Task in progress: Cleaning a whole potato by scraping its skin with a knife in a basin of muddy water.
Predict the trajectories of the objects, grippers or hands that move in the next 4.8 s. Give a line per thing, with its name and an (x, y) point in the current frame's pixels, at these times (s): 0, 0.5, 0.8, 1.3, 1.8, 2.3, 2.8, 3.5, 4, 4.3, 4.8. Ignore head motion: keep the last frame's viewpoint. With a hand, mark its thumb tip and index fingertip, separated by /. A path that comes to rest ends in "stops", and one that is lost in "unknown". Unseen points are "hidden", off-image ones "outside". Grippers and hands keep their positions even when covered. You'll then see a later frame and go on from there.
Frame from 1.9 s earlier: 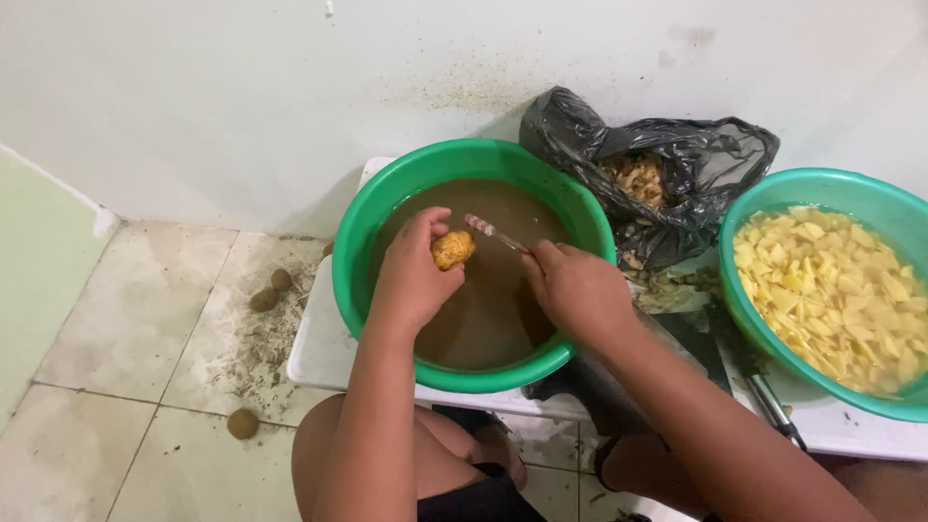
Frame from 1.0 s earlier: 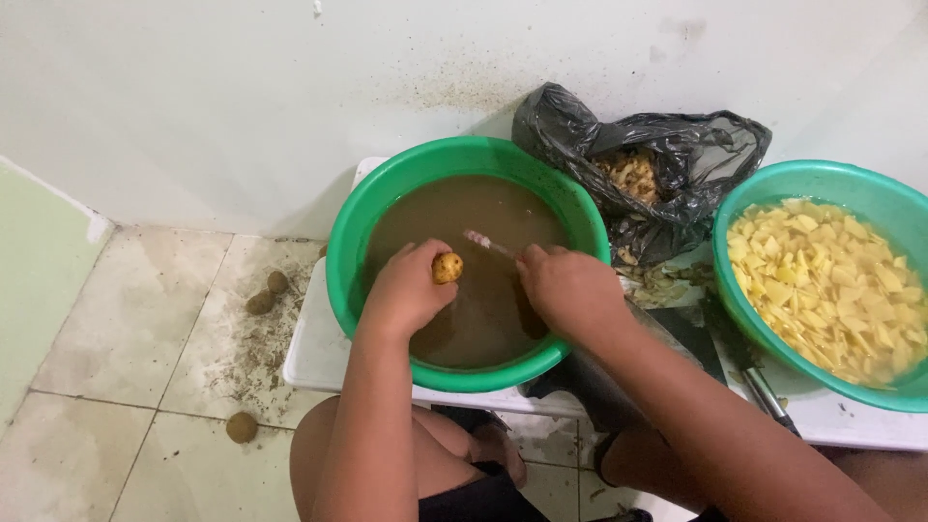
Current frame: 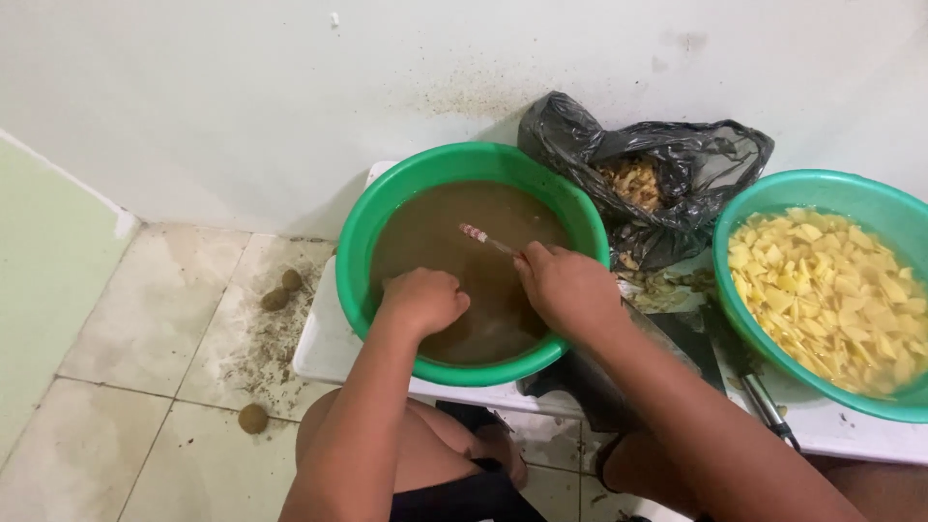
yellow-brown whole potato: (452, 268) (455, 278) (456, 283) (464, 290) (461, 292) (466, 276) (457, 265) (447, 260) (446, 260) (451, 289) (456, 274)
clear toothbrush with red and white bristles: (502, 246) (505, 245) (508, 245) (507, 246) (507, 246) (509, 245) (510, 241) (490, 265) (508, 251) (509, 271) (502, 249)
left hand: (459, 287)/(451, 301) (465, 284)/(457, 304) (473, 295)/(452, 291) (476, 250)/(472, 305) (465, 268)/(458, 296) (480, 292)/(467, 269) (454, 279)/(444, 250) (466, 278)/(429, 259) (460, 279)/(430, 257) (455, 307)/(440, 286) (433, 266)/(447, 249)
right hand: (519, 264)/(536, 273) (520, 264)/(530, 266) (523, 264)/(534, 269) (523, 264)/(533, 269) (523, 263)/(534, 270) (524, 264)/(537, 270) (526, 262)/(538, 267) (508, 282)/(524, 280) (528, 275)/(540, 280) (528, 283)/(538, 289) (517, 268)/(533, 272)

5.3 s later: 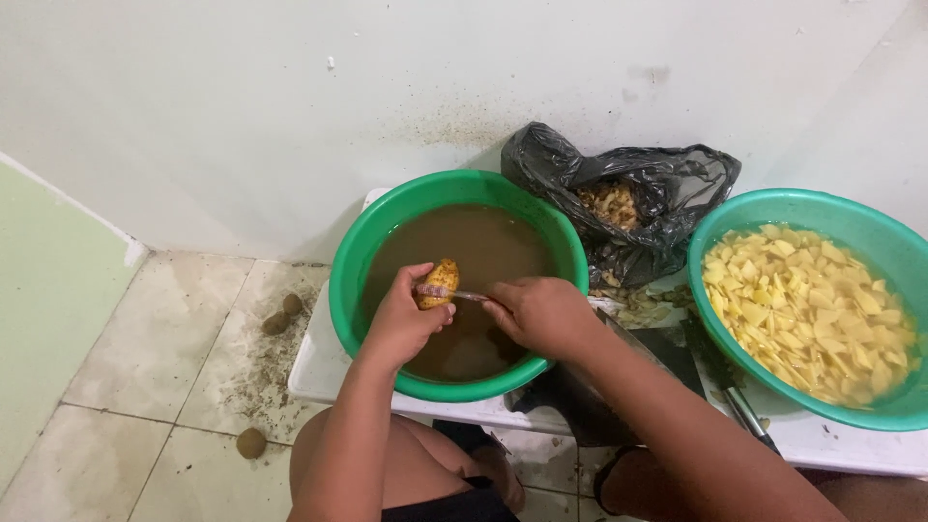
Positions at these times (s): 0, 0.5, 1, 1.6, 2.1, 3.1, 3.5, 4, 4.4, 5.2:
yellow-brown whole potato: (438, 284) (435, 286) (436, 286) (444, 285) (449, 307) (441, 289) (434, 283) (438, 283) (441, 284) (444, 295)
clear toothbrush with red and white bristles: (468, 296) (481, 273) (487, 266) (486, 271) (488, 274) (480, 280) (477, 276) (475, 285) (485, 270) (487, 275)
left hand: (451, 313)/(430, 269) (445, 307)/(425, 269) (458, 306)/(427, 278) (455, 295)/(439, 275) (451, 323)/(442, 298) (450, 307)/(432, 274) (451, 300)/(423, 271) (452, 303)/(425, 280) (453, 308)/(430, 281) (449, 315)/(436, 279)
right hand: (485, 305)/(499, 306) (498, 291)/(509, 290) (501, 286)/(517, 289) (501, 288)/(515, 294) (505, 293)/(518, 295) (497, 294)/(510, 298) (495, 295)/(510, 297) (493, 301)/(508, 303) (501, 289)/(515, 295) (515, 305)/(530, 311)

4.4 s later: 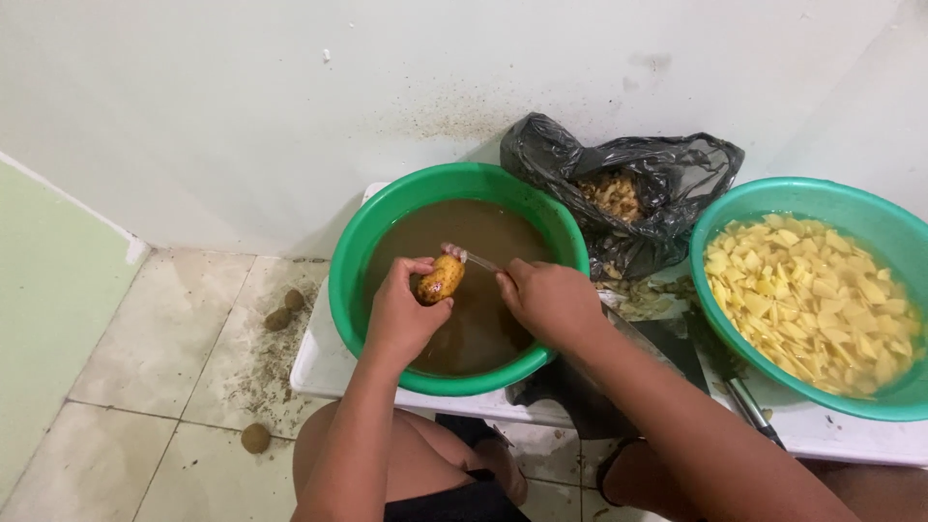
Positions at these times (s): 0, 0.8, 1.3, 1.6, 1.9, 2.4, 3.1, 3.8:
clear toothbrush with red and white bristles: (484, 264) (487, 269) (478, 282) (479, 274) (477, 281) (478, 272) stops
left hand: (453, 302)/(429, 275) (449, 309)/(436, 273) (452, 305)/(429, 272) (451, 301)/(426, 271) (452, 299)/(428, 272) (446, 301)/(420, 250) (446, 315)/(433, 266) (446, 319)/(437, 270)
right hand: (501, 282)/(516, 288) (515, 298)/(530, 304) (494, 293)/(503, 293) (495, 293)/(508, 295) (493, 296)/(506, 295) (500, 289)/(509, 290) stops

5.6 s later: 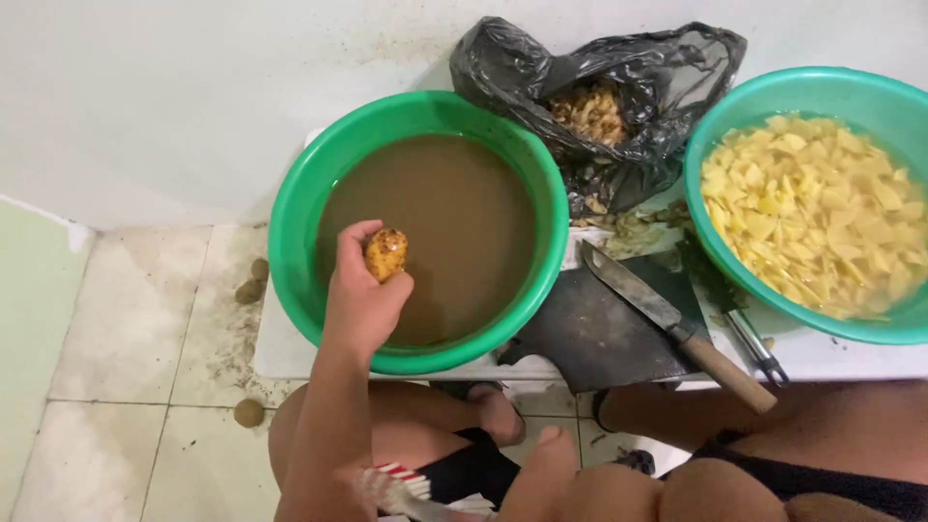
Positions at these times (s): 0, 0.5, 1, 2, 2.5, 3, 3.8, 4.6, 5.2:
yellow-brown whole potato: (386, 254) (388, 257) (388, 256) (410, 249) (425, 277) (411, 248) (403, 251) (403, 255) (410, 256)
clear toothbrush with red and white bristles: hidden hidden (457, 253) (442, 280) (483, 238) (487, 248) (455, 243) (458, 248) (461, 254)
left hand: (401, 285)/(380, 227) (398, 284)/(380, 229) (404, 285)/(374, 224) (424, 278)/(392, 238) (431, 298)/(411, 269) (371, 246)/(402, 253) (364, 247)/(395, 260) (361, 246)/(394, 261) (378, 250)/(399, 254)

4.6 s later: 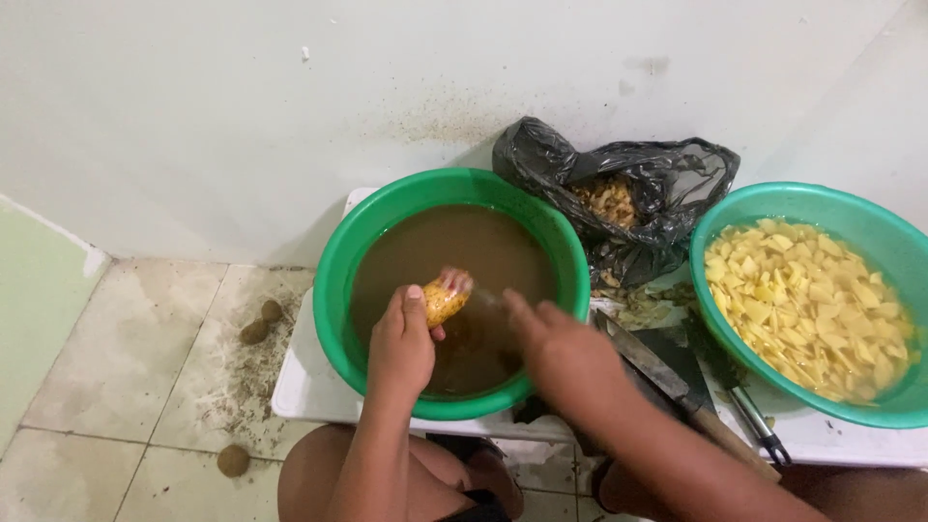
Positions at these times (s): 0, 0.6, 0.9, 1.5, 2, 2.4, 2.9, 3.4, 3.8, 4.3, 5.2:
yellow-brown whole potato: (442, 300) (447, 302) (455, 331) (454, 307) (454, 311) (454, 308) (448, 302) (443, 296) (444, 304) (449, 287) (445, 290)
clear toothbrush with red and white bristles: (490, 299) (493, 305) (529, 276) (529, 277) (501, 300) (508, 300) (511, 301) (513, 303) (513, 304) (473, 324) (476, 316)
left hand: (409, 288)/(432, 305) (422, 293)/(435, 300) (454, 341)/(444, 329) (466, 334)/(441, 283) (460, 336)/(453, 287) (459, 337)/(453, 289) (455, 327)/(442, 285) (434, 303)/(440, 279) (413, 292)/(439, 286) (457, 312)/(442, 268) (452, 307)/(429, 269)
right hand: (535, 347)/(509, 297) (529, 338)/(512, 305) (553, 304)/(546, 278) (552, 307)/(544, 277) (526, 333)/(518, 302) (530, 333)/(520, 305) (533, 331)/(525, 303) (533, 325)/(525, 300) (534, 327)/(526, 303) (501, 348)/(492, 313) (507, 340)/(493, 311)

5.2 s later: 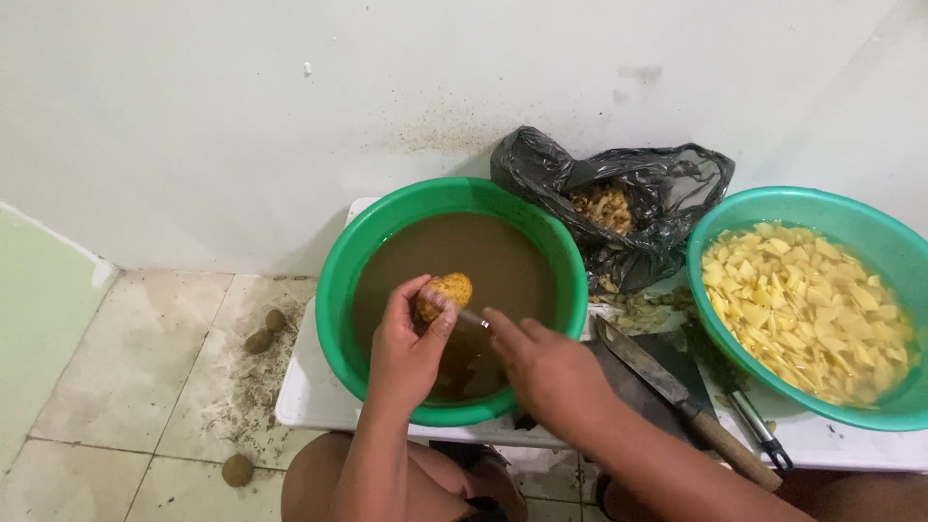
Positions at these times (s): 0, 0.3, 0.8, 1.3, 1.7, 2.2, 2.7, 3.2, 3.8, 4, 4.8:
yellow-brown whole potato: (445, 296) (441, 299) (444, 298) (446, 298) (442, 304) (449, 319) (441, 315) (463, 338) (455, 311) (458, 311) (447, 311)
clear toothbrush with red and white bristles: (476, 320) (488, 299) (480, 313) (491, 302) (504, 299) (489, 316) (485, 323) (517, 300) (496, 313) (493, 320) (473, 339)
left hand: (452, 312)/(429, 275) (460, 323)/(432, 276) (462, 315)/(430, 286) (457, 316)/(433, 291) (457, 320)/(438, 286) (461, 347)/(446, 292) (453, 347)/(444, 291) (466, 359)/(454, 328) (466, 328)/(450, 297) (466, 331)/(453, 299) (460, 335)/(413, 259)
right hand: (507, 344)/(493, 316) (512, 327)/(499, 296) (513, 341)/(500, 309) (515, 345)/(506, 309) (526, 332)/(522, 300) (520, 349)/(505, 314) (517, 343)/(502, 317) (540, 326)/(533, 298) (521, 344)/(515, 308) (520, 342)/(512, 309) (507, 368)/(500, 327)

